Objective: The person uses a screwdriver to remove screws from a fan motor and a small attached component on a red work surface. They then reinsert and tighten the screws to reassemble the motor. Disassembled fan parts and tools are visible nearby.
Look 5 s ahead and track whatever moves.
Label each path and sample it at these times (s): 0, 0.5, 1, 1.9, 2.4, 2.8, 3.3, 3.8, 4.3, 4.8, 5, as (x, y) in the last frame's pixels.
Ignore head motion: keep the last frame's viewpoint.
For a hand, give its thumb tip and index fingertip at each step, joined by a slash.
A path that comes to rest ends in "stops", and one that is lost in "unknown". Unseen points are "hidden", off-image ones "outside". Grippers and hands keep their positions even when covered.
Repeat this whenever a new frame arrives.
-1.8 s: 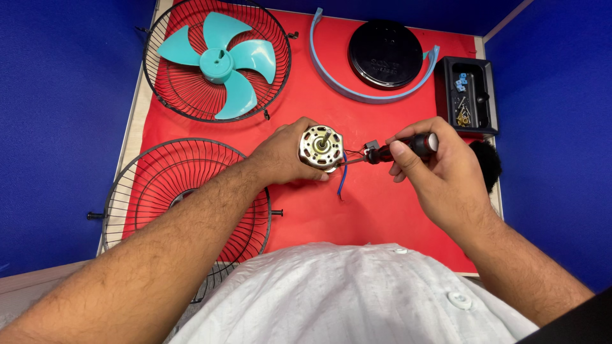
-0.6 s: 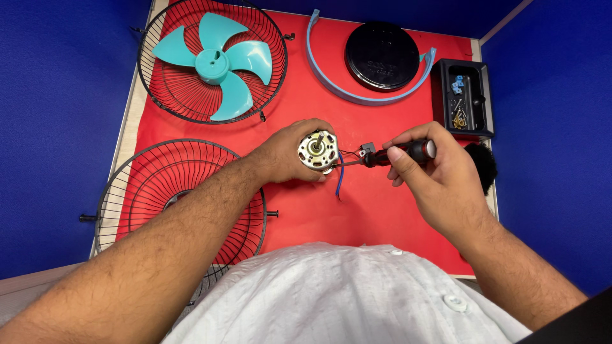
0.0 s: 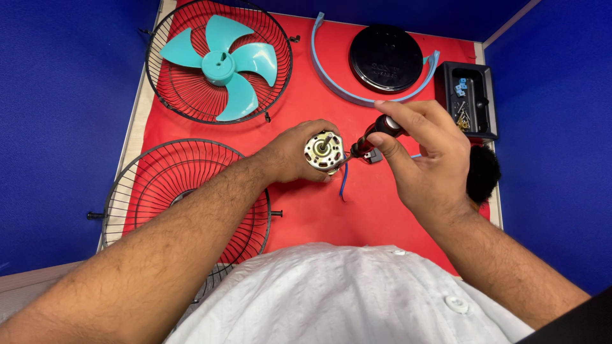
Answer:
right hand: (369, 137)/(377, 104) (368, 143)/(380, 121) (372, 129)/(373, 111) (375, 126)/(387, 117) (371, 136)/(395, 125) (373, 139)/(386, 115) (389, 130)/(398, 106) (389, 130)/(398, 108) (387, 132)/(402, 113) (388, 131)/(403, 112) (381, 135)/(398, 114)

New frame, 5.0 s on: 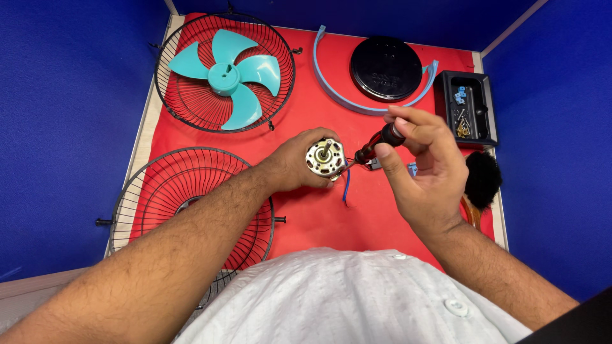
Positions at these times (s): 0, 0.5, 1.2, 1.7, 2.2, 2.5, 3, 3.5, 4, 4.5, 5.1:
black and red screwdriver: (377, 143) (370, 139) (377, 144) (372, 145) (367, 145) (366, 152) (367, 148) (371, 145) (373, 148) stops
right hand: (381, 147)/(397, 127) (385, 138)/(391, 118) (375, 143)/(390, 121) (373, 147)/(395, 124) (372, 146)/(382, 129) (366, 159)/(381, 135) (378, 145)/(382, 124) (384, 143)/(391, 121) (380, 141)/(392, 129) (383, 142)/(404, 133) (379, 144)/(397, 134)

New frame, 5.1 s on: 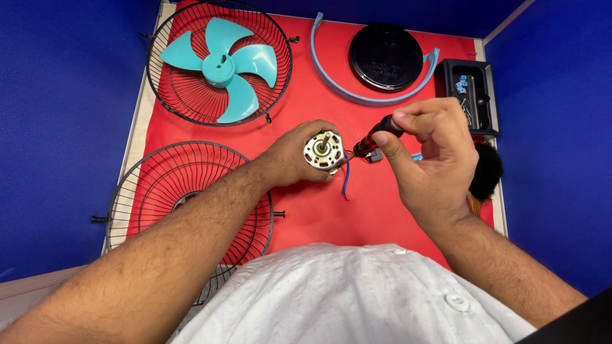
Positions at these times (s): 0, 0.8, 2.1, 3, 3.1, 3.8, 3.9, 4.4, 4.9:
black and red screwdriver: (375, 137) (373, 132) (381, 128) (379, 124) (378, 125) (372, 132) stops
left hand: (331, 179)/(338, 137) (332, 179)/(338, 135) (332, 177)/(339, 135) (334, 175)/(340, 135) (333, 177)/(339, 135) (324, 189)/(339, 117) (324, 186)/(324, 110) (320, 164)/(327, 170) (315, 164)/(323, 164)
right hand: (378, 134)/(396, 124) (387, 130)/(394, 110) (378, 126)/(396, 110) (391, 118)/(405, 99) (387, 119)/(400, 101) (375, 127)/(388, 109) (375, 128)/(387, 110) (380, 128)/(390, 109) (380, 133)/(392, 113)

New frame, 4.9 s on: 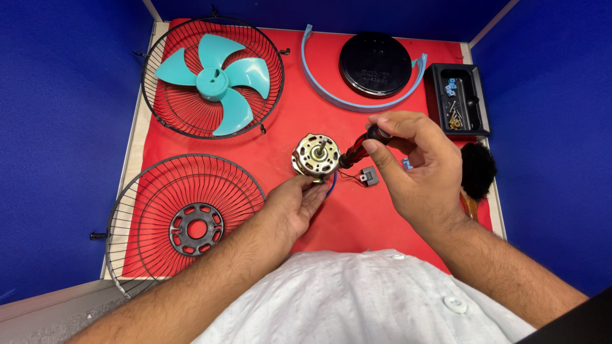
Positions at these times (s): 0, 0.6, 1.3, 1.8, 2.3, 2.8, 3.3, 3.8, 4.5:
black and red screwdriver: (361, 146) (339, 140) (324, 141) (322, 141) (325, 139) (329, 143) (329, 142) (328, 142) (324, 139)
left hand: (311, 177)/(318, 176) (302, 170)/(308, 174) stops
right hand: (369, 147)/(379, 127) (341, 140)/(352, 119) (326, 145)/(328, 118) (323, 143)/(325, 115) (321, 143)/(332, 122) (318, 145)/(329, 123) (317, 149)/(332, 126) (321, 145)/(332, 127) (326, 143)/(334, 127)

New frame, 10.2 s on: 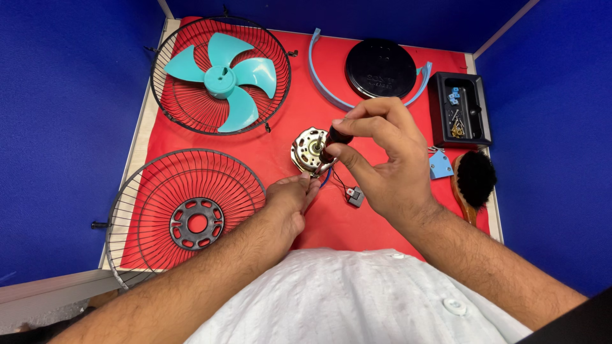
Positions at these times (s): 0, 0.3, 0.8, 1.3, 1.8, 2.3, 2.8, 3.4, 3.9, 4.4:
right hand: (332, 145)/(337, 124) (338, 145)/(337, 118) (345, 139)/(341, 113) (342, 145)/(335, 123) (344, 142)/(342, 122) (345, 140)/(343, 120) (346, 136)/(339, 116) (346, 135)/(346, 121) (341, 140)/(339, 123) (340, 140)/(339, 119)

